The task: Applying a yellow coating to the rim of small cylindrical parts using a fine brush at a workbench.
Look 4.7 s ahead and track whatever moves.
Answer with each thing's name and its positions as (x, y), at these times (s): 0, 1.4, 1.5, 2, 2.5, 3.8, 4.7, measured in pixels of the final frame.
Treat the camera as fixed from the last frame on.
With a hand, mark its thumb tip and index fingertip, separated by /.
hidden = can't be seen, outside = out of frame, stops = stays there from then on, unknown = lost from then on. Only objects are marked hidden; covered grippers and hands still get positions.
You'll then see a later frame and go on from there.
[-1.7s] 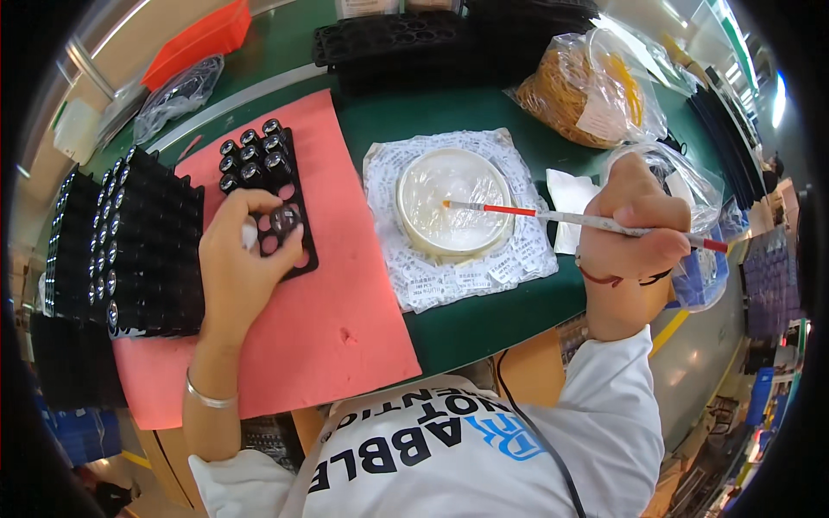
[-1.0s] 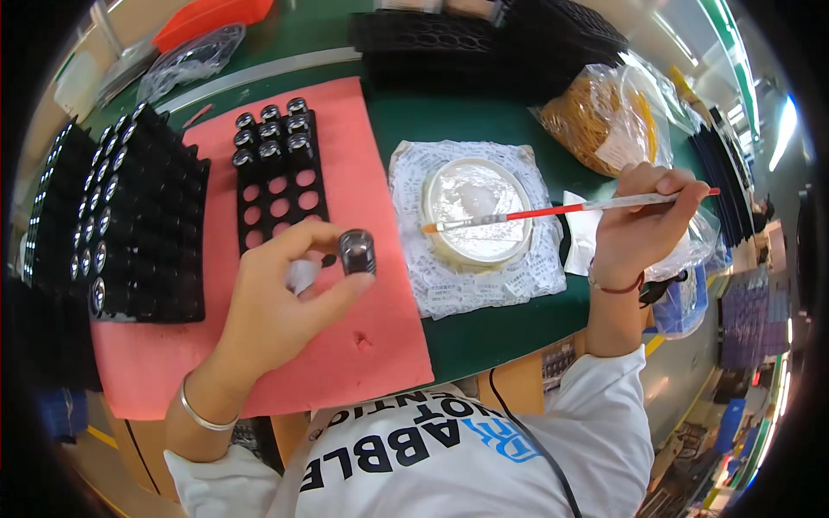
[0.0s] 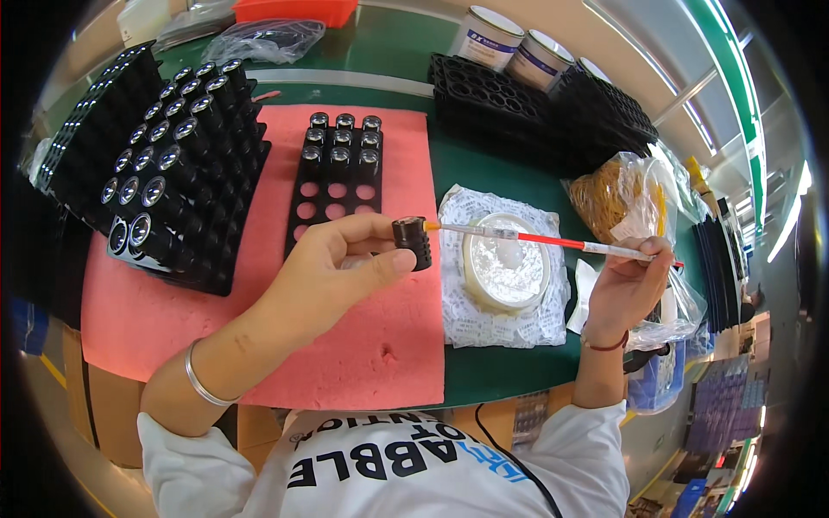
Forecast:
fine red and white brush: (560, 242) (602, 296) (600, 294) (586, 266) (555, 263) (559, 267) (562, 258)
left hand: (414, 261)/(413, 244) (410, 274)/(406, 248) (410, 279)/(406, 250) (417, 278)/(411, 256) (423, 276)/(420, 259) (422, 278)/(410, 256) (419, 274)/(423, 251)
right hand: (676, 259)/(649, 249) (686, 342)/(655, 309) (681, 339)/(649, 309) (703, 277)/(675, 269) (684, 270)/(654, 263) (684, 263)/(661, 263) (688, 273)/(659, 263)

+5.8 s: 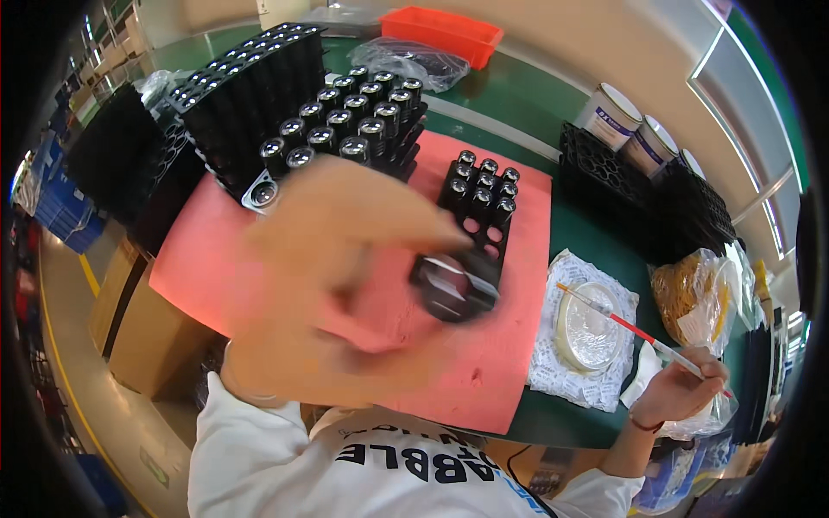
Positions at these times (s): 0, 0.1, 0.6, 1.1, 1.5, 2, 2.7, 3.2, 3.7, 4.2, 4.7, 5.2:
fine red and white brush: (644, 337) (641, 334) (642, 340) (639, 337) (676, 280) (672, 350) (668, 370) (644, 340) (621, 334) (626, 327) (636, 337) (664, 381)
small black cylindrical part: (455, 285) (268, 212) (267, 195) stops
small black cylindrical part: (456, 192) (456, 192) (456, 192) (456, 192) (456, 192) (445, 186) (507, 320) (517, 303) (518, 299) (511, 295) (523, 300) (517, 307)
left hand: (443, 327)/(406, 254) (304, 251)/(263, 189) (264, 217)/(250, 190) (345, 211)/(329, 188) (461, 221)/(448, 182) (456, 198)/(439, 180) (484, 327)/(518, 299) (517, 326)/(507, 309) (526, 320)/(514, 305) (512, 309)/(508, 288) (524, 321)/(520, 300) (513, 326)/(515, 303)
right hand: (722, 376)/(701, 364) (720, 377)/(701, 365) (719, 384)/(702, 368) (712, 394)/(697, 371) (701, 361)/(698, 328) (695, 383)/(697, 364) (707, 398)/(692, 383) (733, 361)/(716, 353) (719, 355)/(700, 346) (720, 351)/(703, 339) (729, 365)/(710, 353) (725, 413)/(705, 394)

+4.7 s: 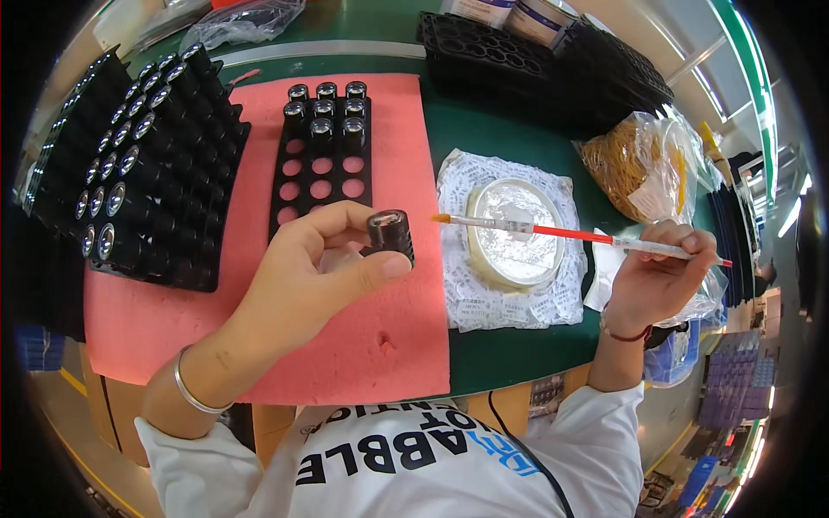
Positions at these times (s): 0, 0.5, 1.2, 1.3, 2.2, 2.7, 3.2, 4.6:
fine red and white brush: (583, 236) (635, 287) (609, 242) (594, 233) (565, 239) (569, 236) (585, 220) (563, 225)
small black cylindrical part: (391, 237) (391, 247) (398, 257) (398, 258) (393, 242) (399, 245) (391, 236) (392, 239)
left hand: (402, 265)/(396, 236) (394, 272)/(396, 239) (399, 278)/(399, 249) (404, 280)/(402, 254) (408, 264)/(405, 244) (400, 266)/(407, 240) (406, 265)/(398, 242) (406, 269)/(394, 239)
right hand: (717, 257)/(688, 243) (726, 324)/(694, 298) (722, 259)/(691, 247) (723, 259)/(693, 243) (710, 259)/(683, 246) (708, 251)/(683, 241) (713, 242)/(686, 232) (699, 224)/(670, 219)

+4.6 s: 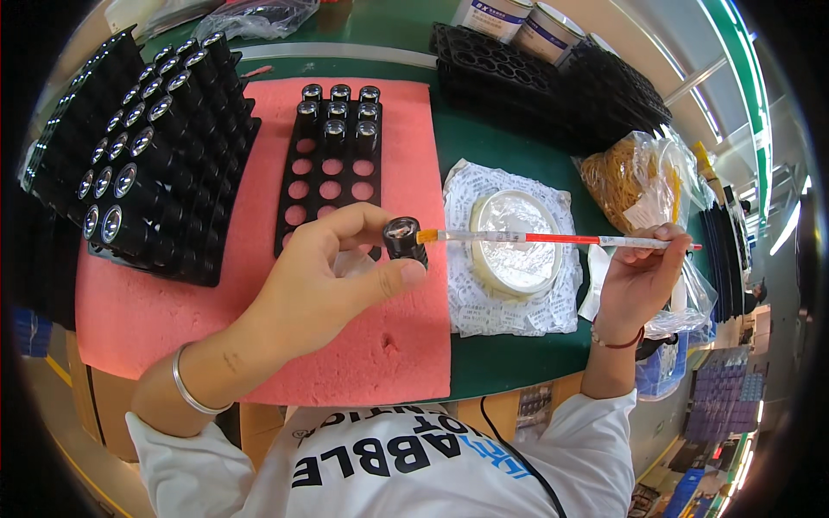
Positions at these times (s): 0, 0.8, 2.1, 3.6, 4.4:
fine red and white brush: (563, 238) (580, 230) (589, 235) (599, 236) (616, 239)
small black cylindrical part: (405, 243) (407, 243) (92, 220) (93, 215) hidden
left hand: (419, 272)/(406, 244) (411, 278)/(410, 233) (96, 244)/(86, 218) unknown
right hand: (692, 240)/(665, 235) (696, 246)/(675, 237) (696, 258)/(678, 250) (684, 268)/(662, 253) (677, 261)/(657, 251)

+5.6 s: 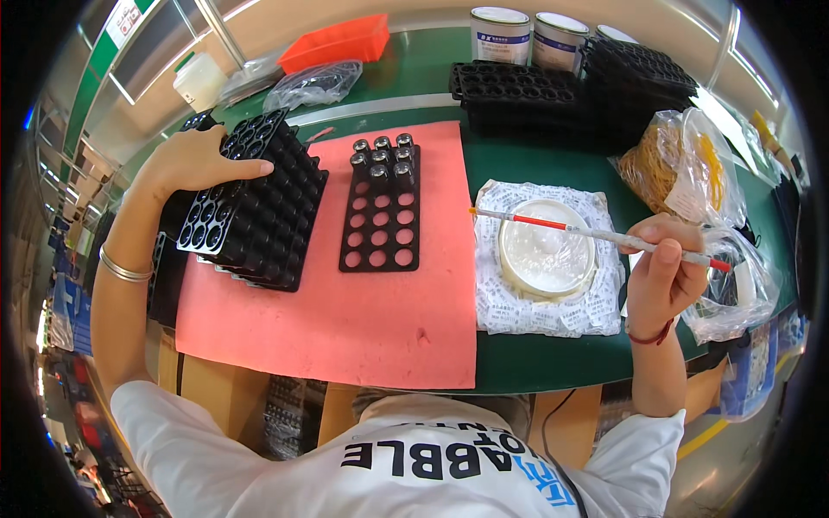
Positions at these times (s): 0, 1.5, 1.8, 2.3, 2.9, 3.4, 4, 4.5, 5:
fine red and white brush: (602, 234) (601, 224) (599, 223) (596, 231) (594, 236) (593, 237) (581, 244) stops
left hand: (261, 169)/(215, 144) (266, 147)/(198, 165) (273, 146)/(210, 160) (272, 152)/(206, 160) (276, 144)/(214, 152) (270, 153)/(211, 155) (276, 148)/(221, 156) stops
right hand: (665, 243)/(651, 233) (647, 216)/(635, 220) (651, 219)/(639, 219) (657, 234)/(646, 228) (648, 238)/(640, 232) (649, 240)/(640, 234) (643, 253)/(634, 243) stops

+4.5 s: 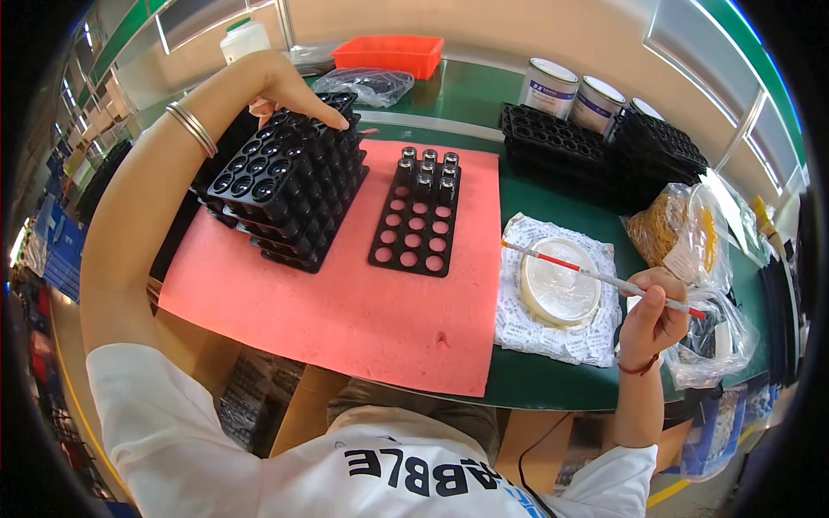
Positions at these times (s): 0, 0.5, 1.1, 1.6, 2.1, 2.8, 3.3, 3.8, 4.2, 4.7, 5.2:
fine red and white brush: (604, 277) (604, 276) (614, 263) (605, 270) (638, 294) (637, 317) (645, 312) (653, 326) (621, 353) (604, 367) (610, 364)
small black cylindrical part: (424, 183) (424, 183) (423, 183) (422, 183) (465, 289) (468, 291) (468, 289) (473, 289) (470, 288) (470, 285) (471, 280)
left hand: (336, 130)/(271, 118) (339, 130)/(273, 121) (438, 206)/(412, 183) (428, 193)/(410, 177) (453, 300)/(471, 277) (448, 301)/(475, 276) (454, 301)/(474, 278) (461, 302)/(476, 281) (461, 305)/(470, 282) (461, 302)/(471, 279) (463, 299)/(468, 278)
right hand: (654, 288)/(645, 282) (656, 285)/(647, 280) (663, 280)/(653, 270) (668, 294)/(657, 277) (708, 336)/(688, 304) (710, 373)/(686, 337) (733, 341)/(704, 320) (690, 405)/(681, 384) (660, 411)/(652, 401) (641, 430)/(635, 409) (660, 416)/(648, 402)

